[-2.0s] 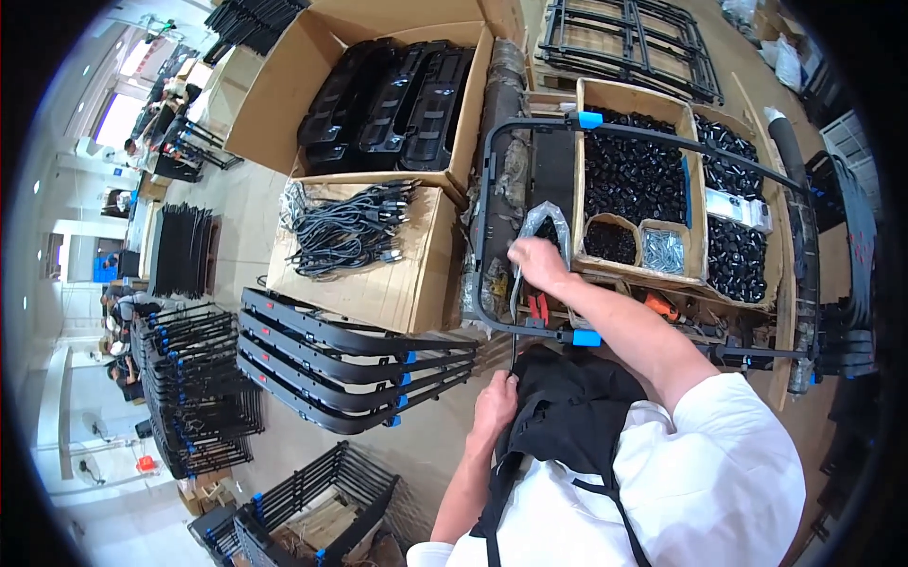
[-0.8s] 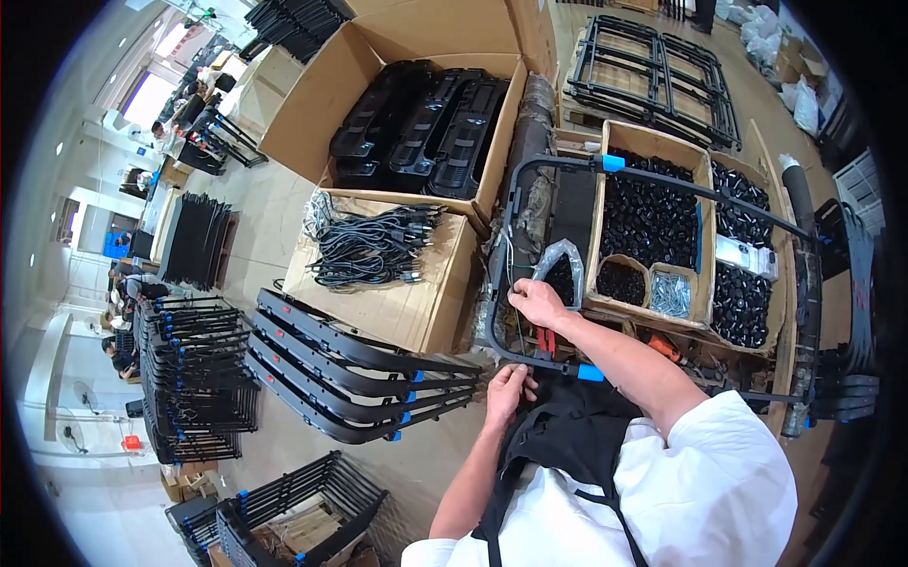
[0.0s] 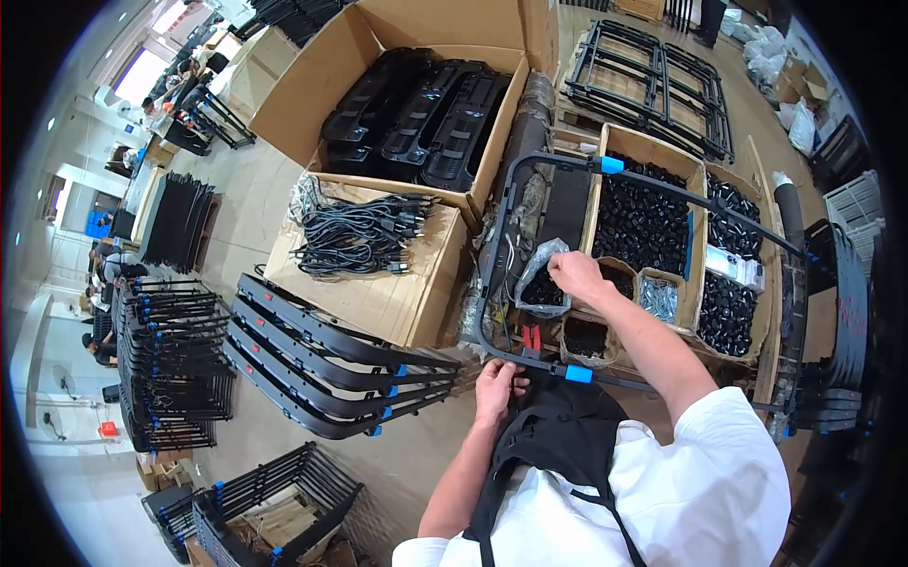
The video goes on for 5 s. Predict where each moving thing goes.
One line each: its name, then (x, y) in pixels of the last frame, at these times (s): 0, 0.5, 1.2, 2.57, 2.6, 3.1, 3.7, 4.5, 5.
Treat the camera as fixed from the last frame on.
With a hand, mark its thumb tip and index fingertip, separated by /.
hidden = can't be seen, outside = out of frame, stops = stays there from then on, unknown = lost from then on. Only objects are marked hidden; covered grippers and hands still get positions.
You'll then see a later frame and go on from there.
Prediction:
small black plastic cord clip: hidden hidden hidden (547, 282) (547, 282) (557, 287) (552, 396) (522, 364) (501, 364)
right hand: (552, 273)/(551, 274) (548, 281)/(550, 280) (558, 276)/(555, 274) (540, 272)/(548, 277) (540, 272)/(547, 277) (554, 292)/(555, 289) (554, 395)/(552, 390) (523, 357)/(515, 354) (513, 376)/(506, 360)

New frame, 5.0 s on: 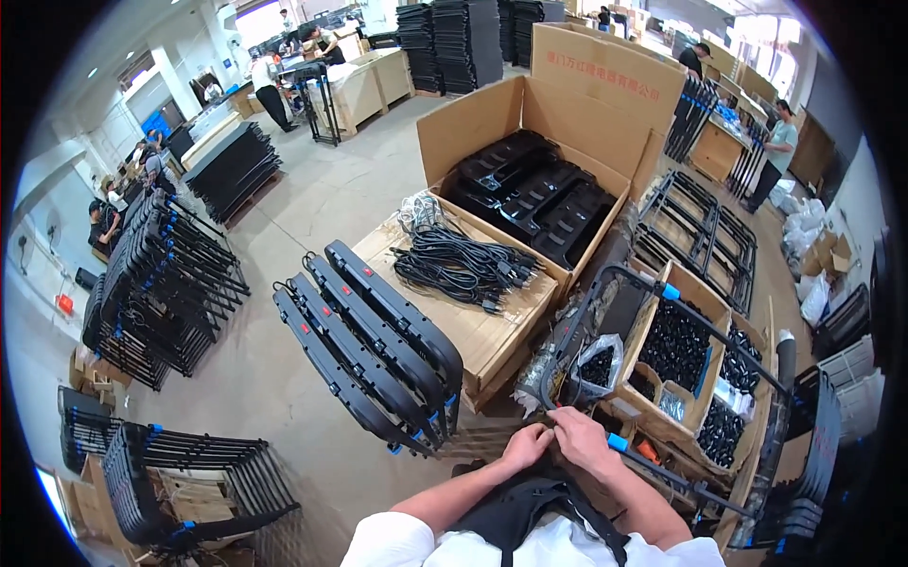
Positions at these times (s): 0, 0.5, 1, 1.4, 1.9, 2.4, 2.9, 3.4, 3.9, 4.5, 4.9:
black power cord: (548, 422) (542, 425) (540, 425) (541, 427) (542, 425) (551, 423) (560, 423) (565, 423) stops
small black plastic cord clip: (550, 420) (548, 422) (545, 423) (543, 427) (544, 425) (543, 430) (543, 437) (543, 439) (542, 439) (541, 436) (546, 431)
red-handled pliers: (565, 408) (565, 408) (565, 408) (565, 408) (565, 408) (565, 408) (565, 408) (564, 432) (562, 460) (557, 461) (569, 463)
right hand: (558, 432)/(555, 418) (557, 431)/(555, 425) (555, 429)/(551, 425) (550, 431)/(547, 429) (552, 431)/(553, 428) (566, 446)/(565, 438) (552, 456)/(563, 442) (555, 420)/(560, 426) (543, 483)/(558, 462) (537, 487)/(558, 455) (543, 488)/(566, 449)

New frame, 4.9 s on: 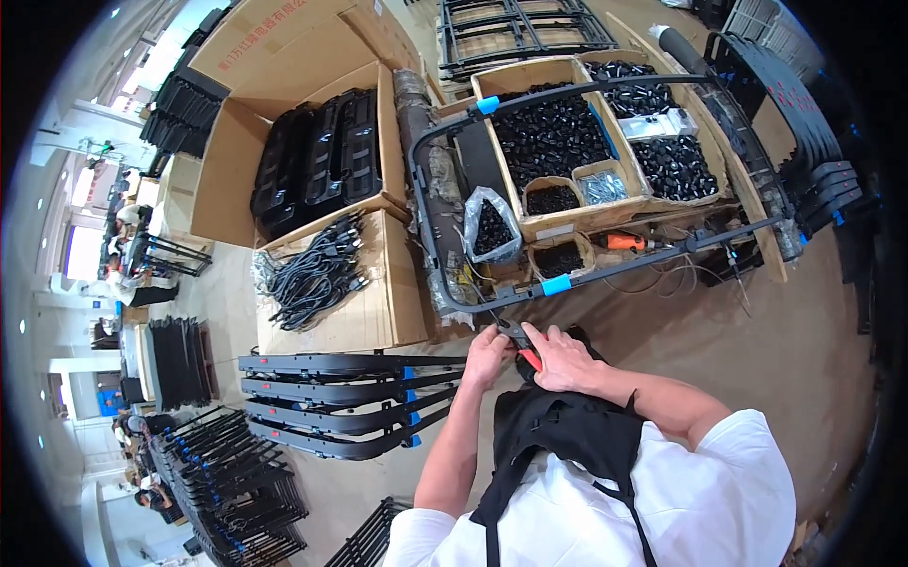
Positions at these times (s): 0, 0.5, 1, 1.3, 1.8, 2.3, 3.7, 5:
red-handled pliers: (525, 350) (533, 350) (530, 346) (523, 348) (508, 353) (509, 352) (517, 338) (515, 296)
left hand: (503, 330)/(512, 329) (505, 316)/(513, 329) (506, 306)/(514, 322) (508, 303)/(511, 312) (501, 305)/(502, 323) (499, 282)/(484, 286) (496, 273)/(486, 281) (494, 282)/(488, 282)
right hand: (541, 376)/(531, 325) (548, 375)/(535, 319) (543, 369)/(533, 312) (533, 371)/(532, 315) (522, 375)/(522, 324) (517, 377)/(512, 329) (512, 350)/(522, 336) (518, 326)/(515, 324)

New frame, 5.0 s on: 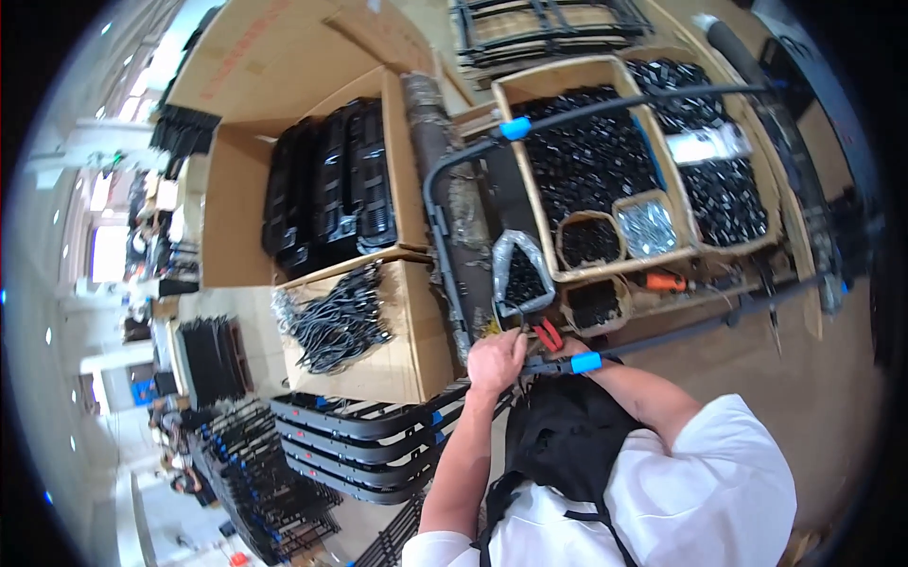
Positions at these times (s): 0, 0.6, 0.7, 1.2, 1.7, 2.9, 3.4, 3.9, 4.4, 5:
black U-shaped metal frame with blue clips: (603, 234) (616, 226) (611, 230) (620, 232) (610, 229) (630, 221) stops
black vented plastic cover: hidden hidden hidden hidden hidden (258, 265) (511, 255) (497, 255) (484, 266) (468, 256)
left hand: (524, 336)/(518, 333) (473, 319)/(455, 306) (471, 319)/(455, 308) (480, 316)/(467, 303) (456, 288)/(439, 279) (187, 282)/(188, 279) (302, 241)/(302, 222) (479, 312)/(463, 299) (468, 321)/(452, 305) (585, 316)/(599, 301)
right hand: (548, 364)/(545, 360) (711, 320)/(702, 318) (710, 316)/(704, 319) (720, 316)/(715, 318) (724, 325)/(715, 329) (568, 323)/(567, 285) (537, 293)/(539, 277) (516, 276)/(521, 266) (531, 281)/(535, 264) (681, 391)/(672, 391)

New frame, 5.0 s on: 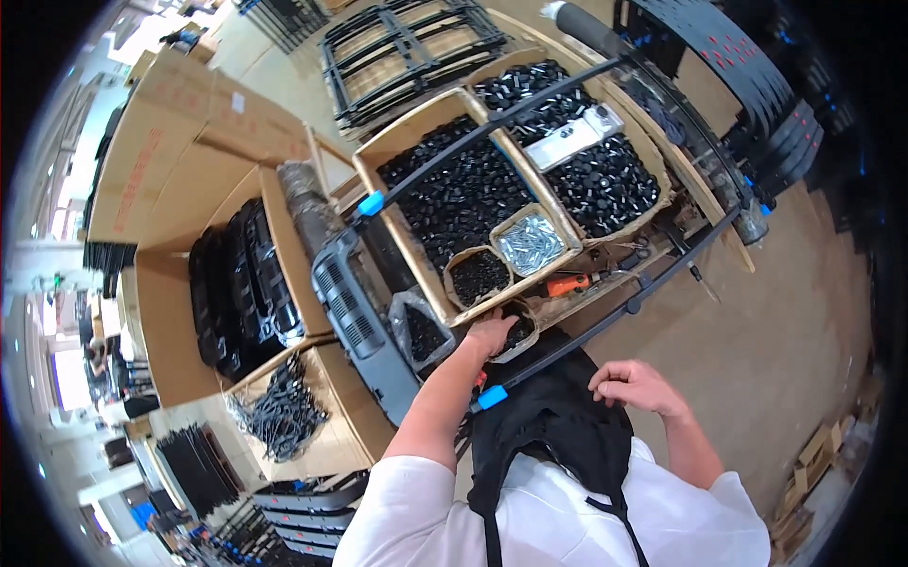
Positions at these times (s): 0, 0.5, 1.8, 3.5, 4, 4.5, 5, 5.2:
orange pneumatic screwdriver: (567, 285) (567, 285) (649, 342) (495, 352) (431, 379) (334, 355) (325, 353) (321, 357)
handful of small black screws: hidden (505, 340) (515, 325) (472, 362) (440, 369) (433, 383) (440, 378) (442, 377)
left hand: (503, 340)/(513, 322) (500, 347)/(507, 337) (526, 315)/(526, 325) (448, 347)/(457, 340) (420, 358)/(429, 347) (415, 370)/(424, 365) (425, 367)/(429, 358) (427, 364)/(433, 357)
right hand: (601, 387)/(593, 389) (571, 318)/(567, 323) (636, 342)/(640, 320) (497, 356)/(476, 319) (450, 369)/(426, 334) (353, 349)/(334, 321) (344, 348)/(328, 323) (344, 352)/(330, 334)

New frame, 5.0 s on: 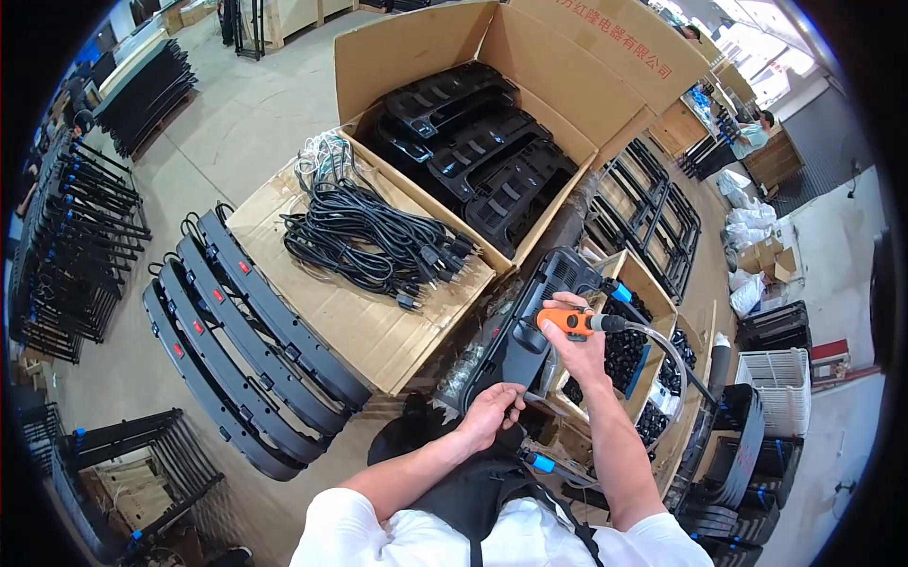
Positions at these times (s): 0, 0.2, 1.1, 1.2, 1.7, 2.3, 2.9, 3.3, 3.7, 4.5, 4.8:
orange pneumatic screwdriver: (567, 323) (558, 319) (587, 382) (589, 407) (602, 457) (602, 476) (572, 480) (558, 472) (547, 474) (557, 481) (551, 484)
handful of small black screws: (509, 408) (510, 410) (506, 405) (507, 407) (525, 441) hidden hidden hidden (480, 444) (485, 456) (486, 456)
left hand: (512, 390)/(523, 391) (515, 391)/(524, 393) (508, 382)/(517, 391) (504, 384)/(515, 390) (524, 419)/(536, 422) (490, 416)/(497, 411) (506, 417)/(512, 412) (505, 416)/(510, 413) (483, 420)/(495, 428) (484, 433)/(494, 439) (482, 432)/(494, 437)
right hand: (545, 325)/(557, 298) (537, 325)/(545, 302) (564, 387)/(576, 351) (568, 413)/(581, 378) (581, 463)/(595, 434) (581, 482)/(595, 452) (552, 483)/(566, 456) (538, 477)/(548, 452) (529, 478)/(534, 457) (535, 485)/(546, 457) (528, 488)/(538, 462)

